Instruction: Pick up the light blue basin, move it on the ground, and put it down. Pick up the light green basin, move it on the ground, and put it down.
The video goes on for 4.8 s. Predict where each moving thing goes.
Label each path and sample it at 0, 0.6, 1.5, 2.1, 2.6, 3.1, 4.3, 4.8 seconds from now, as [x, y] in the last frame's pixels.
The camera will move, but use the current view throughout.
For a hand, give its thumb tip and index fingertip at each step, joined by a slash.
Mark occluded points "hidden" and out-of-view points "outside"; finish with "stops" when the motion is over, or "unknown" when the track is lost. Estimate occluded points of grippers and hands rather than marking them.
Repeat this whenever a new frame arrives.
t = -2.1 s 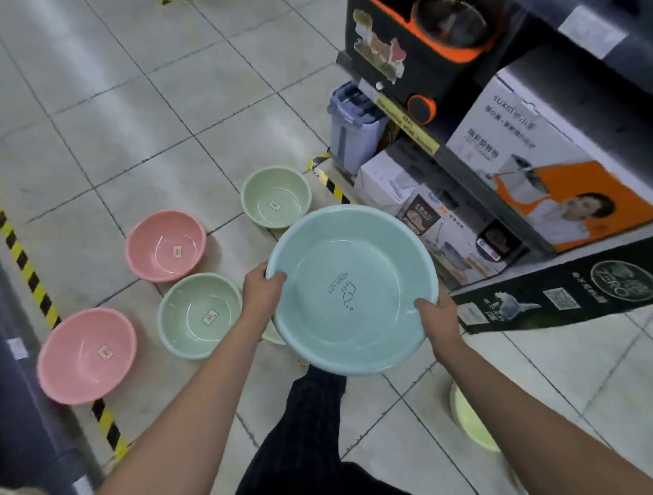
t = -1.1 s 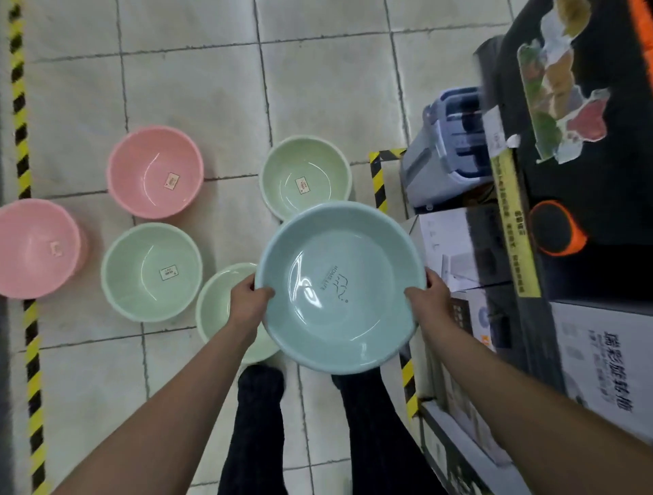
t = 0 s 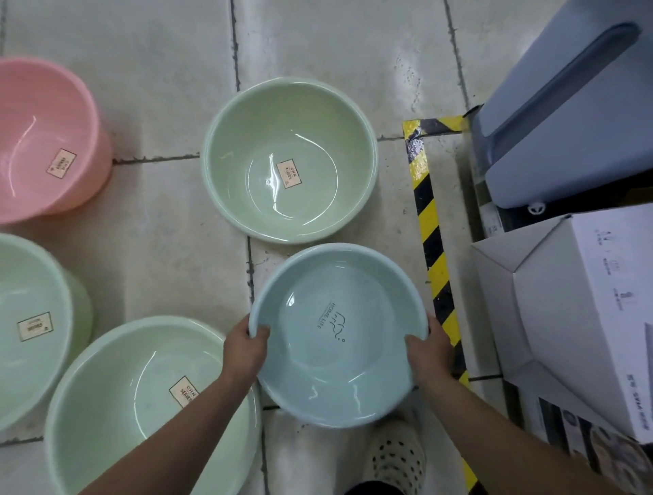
light blue basin with elephant print: [339, 335] [345, 335] outside outside outside outside outside outside
light green basin: [153, 413] [153, 413] [153, 413] [153, 413] [153, 413] [153, 413] [153, 413] [185, 411]
left hand: [265, 327]/[269, 321] [265, 315]/[268, 304] outside outside outside outside outside [4, 485]/[7, 453]
right hand: [413, 341]/[413, 316] [431, 366]/[435, 334] unknown

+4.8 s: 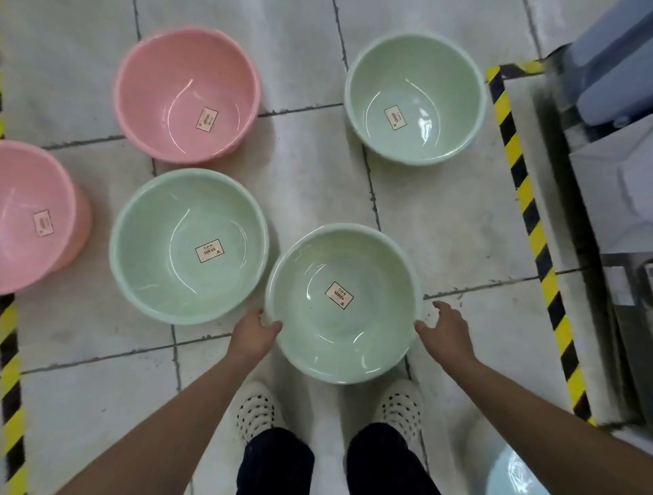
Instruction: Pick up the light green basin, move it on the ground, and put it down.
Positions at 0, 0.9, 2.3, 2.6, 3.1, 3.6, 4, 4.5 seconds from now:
light green basin: [344, 303] [378, 267] [419, 114] [407, 135] [401, 121] [259, 143] [200, 223] [215, 256]
left hand: [282, 321]/[264, 310] [300, 258]/[297, 249] [373, 63]/[369, 55] [366, 90]/[359, 76] [344, 65]/[338, 59] [147, 122]/[133, 124] [96, 283]/[77, 285] [147, 318]/[133, 325]
right hand: [415, 322]/[435, 304] [484, 266]/[496, 249] [503, 80]/[509, 68] [481, 107]/[486, 97] [486, 62]/[486, 54] [313, 12]/[307, 0] [195, 113]/[180, 97] [211, 186]/[204, 177]

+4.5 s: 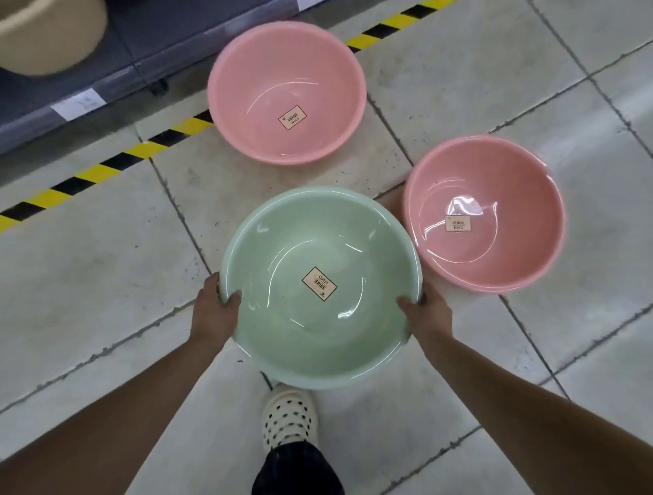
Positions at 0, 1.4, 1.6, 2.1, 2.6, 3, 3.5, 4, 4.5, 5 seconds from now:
light green basin: [320, 288] [638, 164] [626, 166] [524, 209] [479, 227] [460, 172] [297, 30] [279, 87] [305, 68] outside
left hand: [239, 292]/[226, 275] [476, 108]/[468, 81] [490, 117]/[481, 97] [445, 162]/[452, 151] [415, 187]/[418, 180] [384, 134]/[387, 130] [209, 31]/[209, 38] [212, 82]/[212, 78] [227, 47]/[226, 45] outside
right hand: [402, 299]/[408, 282] outside outside [586, 275]/[591, 272] [525, 284]/[537, 282] [538, 224]/[550, 214] [389, 54]/[391, 38] [347, 114]/[355, 97] [378, 105]/[386, 87] outside

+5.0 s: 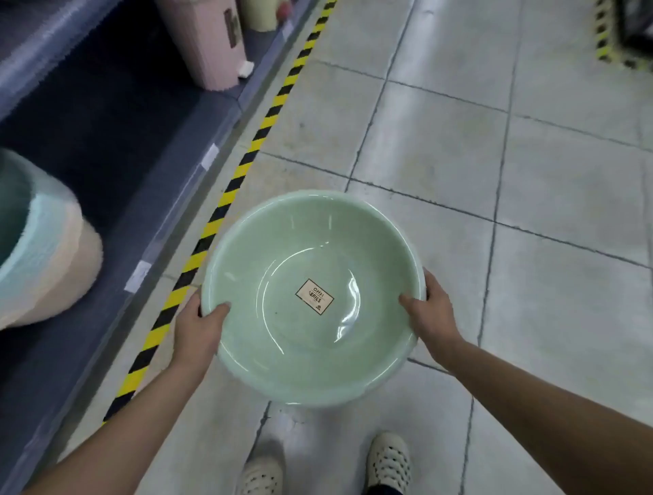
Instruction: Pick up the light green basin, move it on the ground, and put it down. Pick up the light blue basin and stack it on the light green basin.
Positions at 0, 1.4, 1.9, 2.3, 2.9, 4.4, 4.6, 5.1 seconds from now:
light green basin: [312, 298] outside outside outside stops
left hand: [229, 307]/[225, 289] outside outside outside outside outside outside outside
right hand: [403, 301]/[404, 269] outside outside outside outside outside outside outside

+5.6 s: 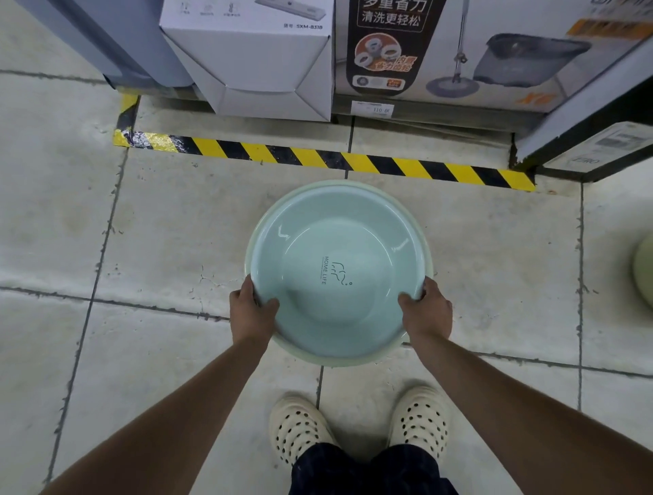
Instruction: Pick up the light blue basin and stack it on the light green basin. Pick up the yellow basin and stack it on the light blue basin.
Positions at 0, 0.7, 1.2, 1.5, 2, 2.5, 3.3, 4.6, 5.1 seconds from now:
light blue basin with elephant print: [339, 272] [326, 266] [326, 266] [326, 266] [326, 266] [326, 266] [326, 266] [326, 266] hidden
yellow basin with panda sticker: [645, 268] [645, 268] [645, 268] [645, 268] [645, 268] [645, 268] outside [598, 271] [447, 270]
left hand: [276, 301]/[265, 283] [483, 90]/[494, 44] unknown
right hand: [403, 296]/[412, 289] outside unknown

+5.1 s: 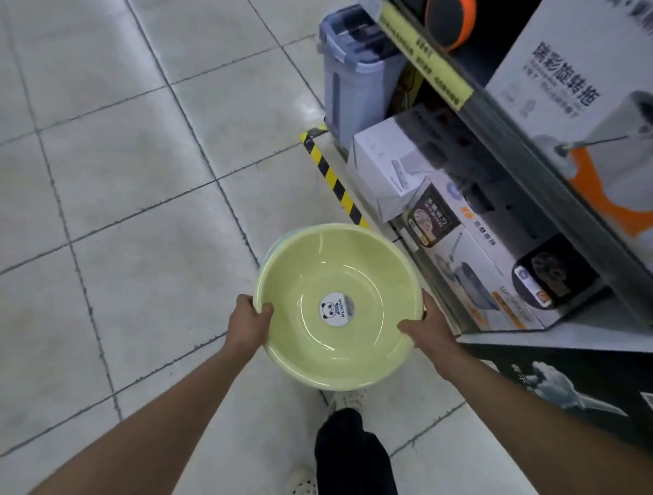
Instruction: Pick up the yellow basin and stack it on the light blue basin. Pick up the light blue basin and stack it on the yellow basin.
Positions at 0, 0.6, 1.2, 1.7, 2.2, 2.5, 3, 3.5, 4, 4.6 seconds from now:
yellow basin with panda sticker: [339, 306] [311, 262] [313, 280] [313, 279] [313, 279] [313, 279] [313, 279] [313, 279] hidden hidden
left hand: [268, 305]/[259, 305] [258, 272]/[261, 261] [270, 279]/[265, 265] [272, 277]/[270, 266] [292, 234]/[291, 227] [342, 238]/[341, 228] [498, 419]/[493, 393] outside outside outside
right hand: [399, 327]/[408, 290] [355, 276]/[358, 260] [350, 295]/[357, 279] [350, 292]/[356, 280] [372, 251]/[380, 243] [430, 272]/[441, 264] outside outside outside outside

